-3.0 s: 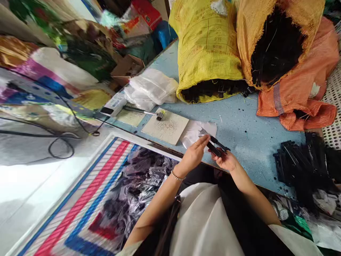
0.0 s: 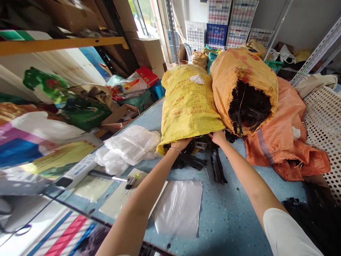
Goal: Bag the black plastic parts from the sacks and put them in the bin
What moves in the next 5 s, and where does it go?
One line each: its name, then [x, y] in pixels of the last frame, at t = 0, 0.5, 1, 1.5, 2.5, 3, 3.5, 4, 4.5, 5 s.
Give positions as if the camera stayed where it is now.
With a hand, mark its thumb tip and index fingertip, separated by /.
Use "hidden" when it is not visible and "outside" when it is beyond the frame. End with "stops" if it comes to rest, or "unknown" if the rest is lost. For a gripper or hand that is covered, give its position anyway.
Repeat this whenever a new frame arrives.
long black plastic part: [217, 167] [226, 163] [255, 211] outside outside outside [218, 235] hidden hidden hidden
long black plastic part: hidden hidden hidden hidden hidden hidden hidden [220, 233] outside outside
left hand: [193, 137]/[188, 130] [204, 151]/[199, 141] [242, 207]/[235, 184] outside/[240, 250] outside/[228, 243] outside/[225, 233] [221, 241]/[218, 216] [218, 228]/[217, 202] outside/[228, 232] outside/[225, 235]
right hand: [208, 133]/[210, 127] [230, 163]/[229, 154] [254, 234]/[257, 212] outside outside outside [228, 230]/[230, 228] [235, 235]/[228, 231] outside/[245, 255] outside

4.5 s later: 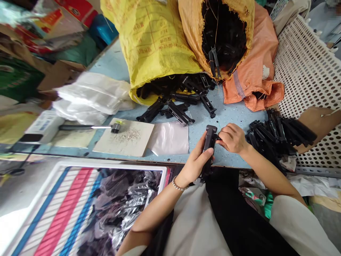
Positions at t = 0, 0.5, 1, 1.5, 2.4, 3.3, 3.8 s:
long black plastic part: [209, 149] [206, 154] [206, 153] [195, 143] hidden hidden hidden
left hand: [212, 148]/[207, 131] [209, 153]/[204, 135] [209, 152]/[203, 135] [195, 138]/[192, 128] [209, 138]/[213, 137] [190, 137]/[187, 133] [193, 132]/[193, 122]
right hand: [213, 142]/[218, 141] [211, 148]/[219, 147] [213, 142]/[218, 146] [202, 156]/[206, 162] [213, 141]/[213, 132] [203, 110]/[200, 108] unknown

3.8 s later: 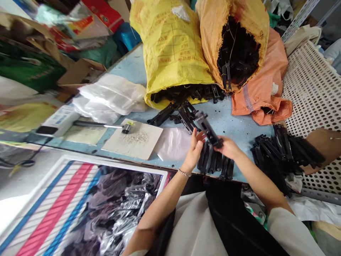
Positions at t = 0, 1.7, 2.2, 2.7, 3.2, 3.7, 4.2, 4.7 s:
long black plastic part: hidden [195, 158] [189, 155] [203, 160] hidden hidden hidden hidden
bundle of black plastic parts: hidden hidden hidden hidden hidden [187, 132] [207, 160] [196, 162]
left hand: [202, 142]/[202, 132] [202, 155]/[197, 155] [191, 146]/[186, 147] [204, 160]/[195, 152] [202, 149]/[200, 141] [181, 147]/[184, 137] [208, 162]/[206, 149] [196, 151]/[197, 147]

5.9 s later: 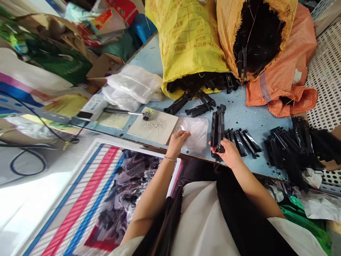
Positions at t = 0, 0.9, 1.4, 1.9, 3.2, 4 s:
bundle of black plastic parts: [218, 130] [209, 123] [211, 134] [201, 136] hidden hidden
bundle of black plastic parts: hidden hidden hidden [219, 141] [212, 143] [220, 126]
left hand: [190, 132]/[190, 137] [186, 134]/[191, 127] [195, 134]/[196, 132] [196, 147]/[205, 137] [145, 162]/[146, 165] [196, 136]/[198, 137]
right hand: [220, 142]/[214, 140] [215, 130]/[206, 134] [221, 135]/[208, 141] [210, 138]/[206, 147] [221, 132]/[213, 132] [222, 136]/[219, 138]

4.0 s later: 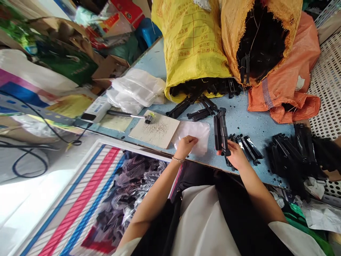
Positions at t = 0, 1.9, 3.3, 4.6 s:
bundle of black plastic parts: [232, 151] [222, 155] [204, 144] hidden
right hand: [223, 143]/[220, 144] [230, 145]/[222, 144] [209, 152]/[208, 153] [240, 157]/[240, 156]

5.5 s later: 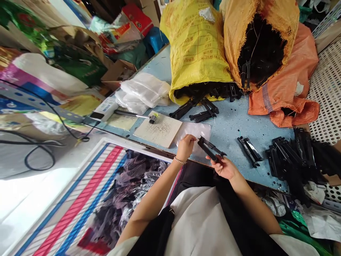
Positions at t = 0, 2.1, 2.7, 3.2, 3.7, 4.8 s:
bundle of black plastic parts: [249, 151] [246, 148] [226, 148] [226, 147] [223, 148] [189, 159]
clear plastic bag: hidden [193, 137] [194, 137] [195, 137] [195, 138] [190, 149]
right hand: [217, 156]/[211, 157] [250, 154]/[249, 152] [229, 155]/[226, 157] [228, 156]/[226, 157] [223, 157]/[220, 155] [203, 169]/[199, 163]

